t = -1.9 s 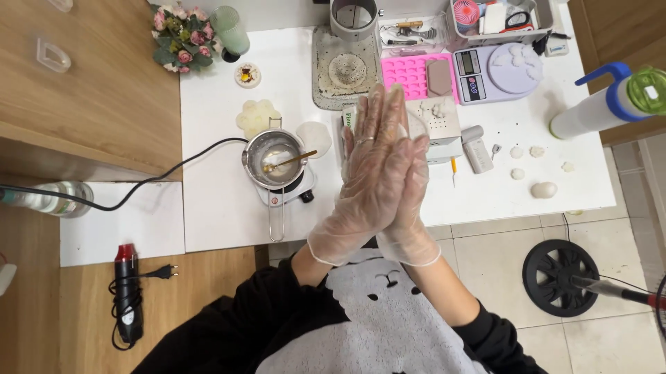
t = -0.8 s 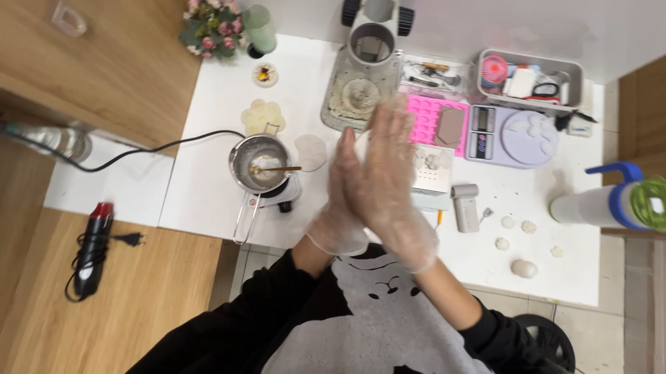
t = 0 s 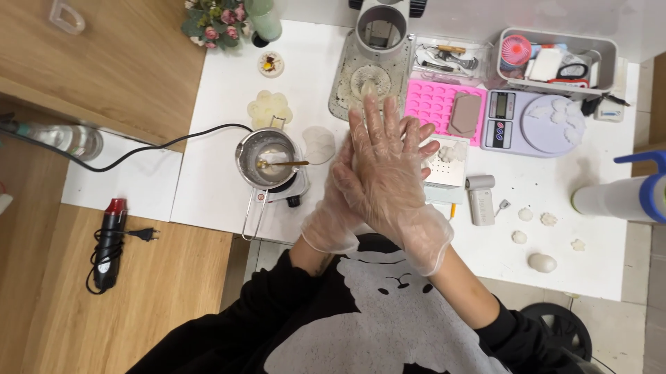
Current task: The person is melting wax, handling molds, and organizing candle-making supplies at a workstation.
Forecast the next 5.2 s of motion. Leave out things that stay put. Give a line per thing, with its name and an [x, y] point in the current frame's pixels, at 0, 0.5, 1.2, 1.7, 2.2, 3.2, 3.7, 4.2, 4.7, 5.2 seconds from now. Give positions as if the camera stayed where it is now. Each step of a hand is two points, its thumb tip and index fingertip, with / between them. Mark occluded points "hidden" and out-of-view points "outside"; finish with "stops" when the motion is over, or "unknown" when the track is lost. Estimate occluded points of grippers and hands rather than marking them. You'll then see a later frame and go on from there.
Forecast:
white embossed wax tablet: [369, 164] [366, 169] [358, 171] [321, 193] [300, 213] [283, 204] [266, 205] [272, 207] [279, 207] [265, 205]
left hand: [351, 127]/[408, 117] [316, 118]/[396, 114] [363, 161]/[368, 151] [313, 179]/[323, 178] [278, 208]/[281, 198] [255, 194]/[279, 190] [236, 193]/[262, 187] [241, 195]/[266, 192] [249, 193]/[271, 191] [239, 189]/[262, 189]
right hand: [336, 164]/[357, 107] [459, 136]/[444, 83] [381, 180]/[375, 171] [346, 198]/[339, 195] [326, 206]/[321, 201] [311, 211]/[311, 192] [315, 216]/[305, 220] [315, 217]/[313, 221] [315, 217]/[319, 229] [310, 206]/[298, 228]

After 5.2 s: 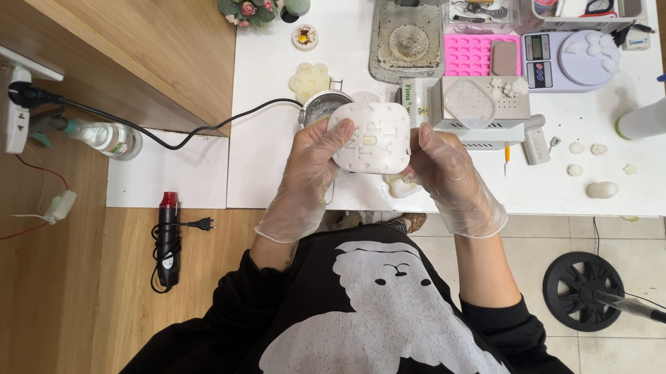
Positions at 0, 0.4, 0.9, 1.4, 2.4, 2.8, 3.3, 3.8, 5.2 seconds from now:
white embossed wax tablet: [369, 137] [362, 137] [358, 137] [353, 135] [332, 134] [420, 108] [333, 148] [293, 152] [340, 143]
left hand: [348, 121]/[362, 124] [342, 123]/[355, 120] [337, 122]/[353, 119] [332, 123]/[348, 122] [302, 126]/[314, 118] [276, 146]/[289, 148] [310, 135]/[332, 115] [261, 134]/[285, 115] [323, 122]/[338, 103]
right hand: [421, 130]/[399, 159] [397, 133]/[397, 150] [403, 122]/[392, 141] [389, 122]/[382, 135] [356, 124]/[355, 114] [442, 107]/[440, 97] [386, 131]/[354, 137] [361, 144]/[349, 129] [345, 143]/[351, 133]

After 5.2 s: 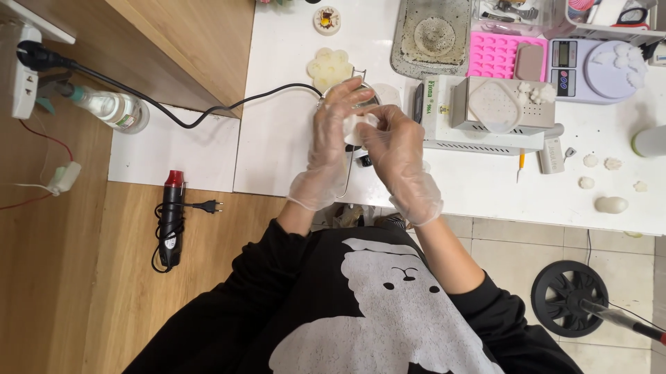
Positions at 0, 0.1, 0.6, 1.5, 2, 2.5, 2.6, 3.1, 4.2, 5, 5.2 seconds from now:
white embossed wax tablet: [357, 127] [356, 125] [338, 112] [356, 122] [347, 127] [347, 126] [350, 125] [350, 127] [354, 123] [357, 135] [357, 137]
left hand: [342, 103]/[358, 83] [346, 105]/[365, 87] [351, 93]/[353, 76] [336, 87]/[370, 97] [339, 95]/[362, 105] [350, 102]/[359, 102] [354, 102]/[362, 101] [352, 96]/[350, 118] [357, 94]/[360, 119] [362, 81]/[357, 107] [363, 84]/[358, 109]
right hand: [362, 127]/[369, 117] [362, 124]/[363, 112] [376, 127]/[366, 112] [339, 150]/[362, 80] [344, 125]/[344, 101] [337, 140]/[347, 97] [340, 136]/[352, 97] [347, 142]/[350, 105] [350, 124]/[358, 112] [362, 132]/[360, 128] [362, 135]/[360, 132]

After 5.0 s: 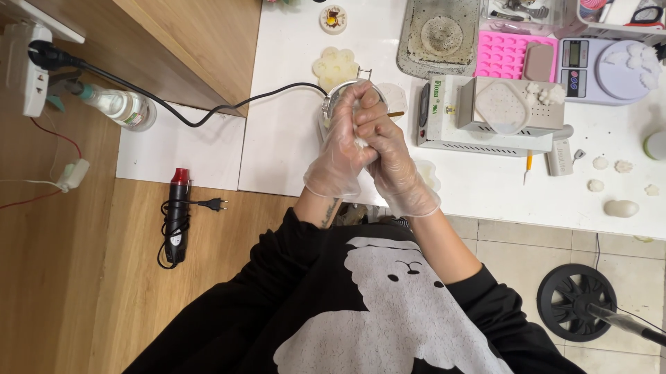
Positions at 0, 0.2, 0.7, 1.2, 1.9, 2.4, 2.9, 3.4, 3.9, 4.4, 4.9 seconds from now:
white embossed wax tablet: [360, 135] [360, 137] [356, 113] [353, 96] [350, 111] stops
gold stirring spoon: [394, 114] [394, 114] [394, 114] [394, 114] [394, 114] [394, 114] [343, 96] [335, 95] [318, 80] [310, 78] [329, 85]
left hand: [364, 82]/[359, 107] [365, 85]/[361, 109] [322, 81]/[327, 101] [351, 103]/[349, 88] [288, 128]/[295, 133] [299, 153]/[305, 163] [334, 149]/[353, 168] [313, 147]/[333, 163] [270, 173]/[280, 186] [320, 138]/[343, 159] [325, 138]/[342, 160]
right hand: [365, 132]/[363, 128] [365, 136]/[364, 132] [456, 125]/[447, 117] [404, 151]/[401, 145] [373, 158]/[367, 161] [392, 140]/[389, 145] [366, 106]/[362, 103] [368, 115]/[364, 110] [363, 105]/[359, 100] [366, 99]/[361, 95] [381, 99]/[377, 93]

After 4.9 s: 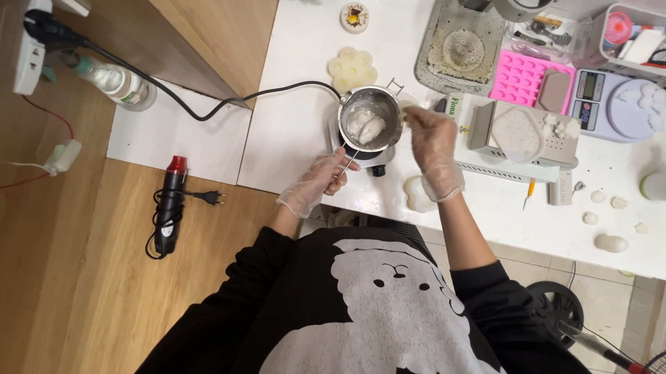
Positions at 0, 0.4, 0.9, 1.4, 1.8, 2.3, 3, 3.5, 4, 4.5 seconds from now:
gold stirring spoon: [383, 112] [384, 111] [379, 109] [375, 127] [388, 112] [391, 105] [389, 110] [394, 120] [396, 118] [390, 135]
right hand: [404, 115]/[401, 108] [396, 117]/[391, 109] [391, 110]/[385, 106] [389, 118]/[384, 115] [403, 111]/[394, 109] [408, 100]/[398, 96] [420, 98]/[400, 96] [425, 111]/[402, 110] [427, 110]/[408, 110] [413, 130]/[406, 130]

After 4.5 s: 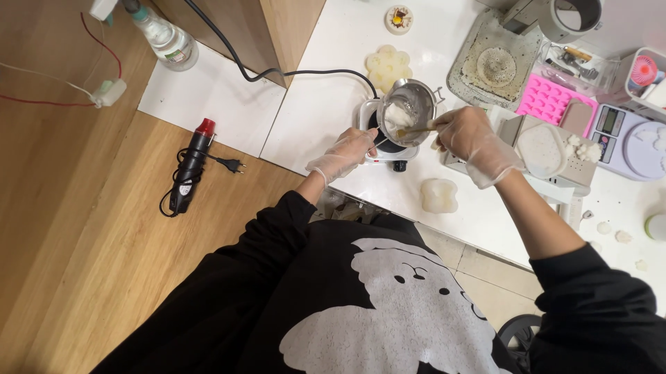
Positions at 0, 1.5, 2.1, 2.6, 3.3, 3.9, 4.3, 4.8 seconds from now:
gold stirring spoon: [417, 130] [425, 133] [427, 103] [415, 104] [411, 116] [415, 134] [415, 112] [418, 109]
right hand: [443, 127]/[435, 127] [445, 140]/[437, 141] [458, 93]/[461, 99] [428, 87]/[436, 98] [423, 123]/[429, 119] [429, 125]/[429, 130] [423, 105]/[422, 108] [432, 98]/[434, 103]

